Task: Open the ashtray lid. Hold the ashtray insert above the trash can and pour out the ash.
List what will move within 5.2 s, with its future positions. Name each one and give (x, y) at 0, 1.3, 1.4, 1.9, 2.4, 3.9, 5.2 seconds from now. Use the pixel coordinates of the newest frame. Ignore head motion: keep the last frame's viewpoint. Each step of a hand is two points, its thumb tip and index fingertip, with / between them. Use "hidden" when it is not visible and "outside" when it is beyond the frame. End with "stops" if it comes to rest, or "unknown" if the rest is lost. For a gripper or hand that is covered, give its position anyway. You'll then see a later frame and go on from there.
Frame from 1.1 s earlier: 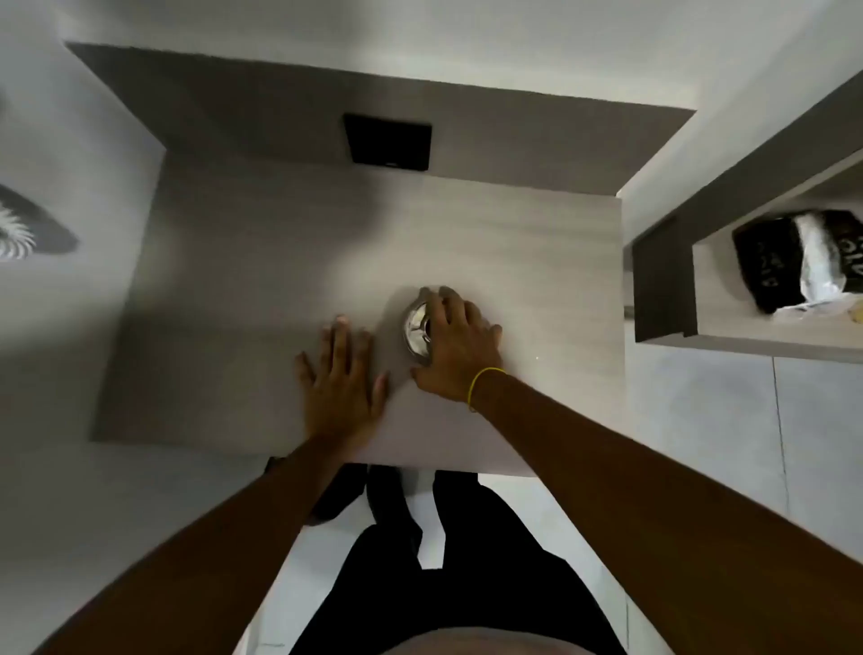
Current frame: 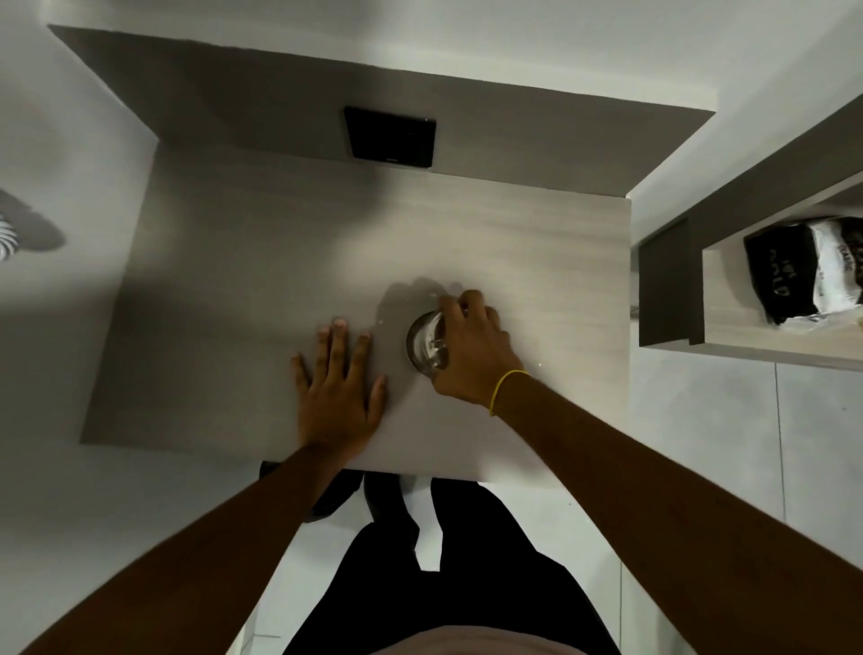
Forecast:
shiny metal ashtray lid with center hole: (452, 339) (544, 344) stops
round metal ashtray bowl: (438, 344) (438, 344) (438, 344) (423, 355) (286, 484) (281, 489) (294, 481)
left hand: (380, 376)/(359, 331) (377, 380)/(357, 334) (376, 381)/(357, 334) (374, 375)/(359, 336) (246, 511)/(233, 474) (319, 581)/(307, 557) (321, 577)/(309, 547)
right hand: (437, 381)/(444, 310) (480, 337)/(492, 291) (461, 330)/(463, 296) (446, 338)/(434, 326) (324, 469)/(302, 459) (297, 481)/(263, 493) (307, 473)/(294, 470)

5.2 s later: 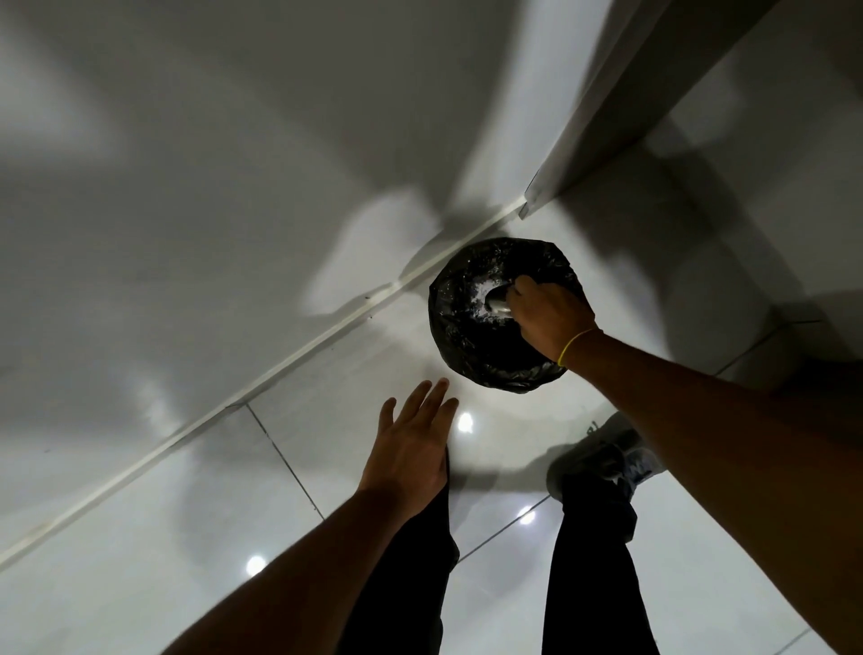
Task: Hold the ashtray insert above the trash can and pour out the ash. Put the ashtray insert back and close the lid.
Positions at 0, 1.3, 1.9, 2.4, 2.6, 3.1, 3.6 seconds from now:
round metal ashtray bowl: (504, 301) hidden outside outside outside outside hidden
left hand: (435, 444)/(450, 394) outside outside outside outside outside outside

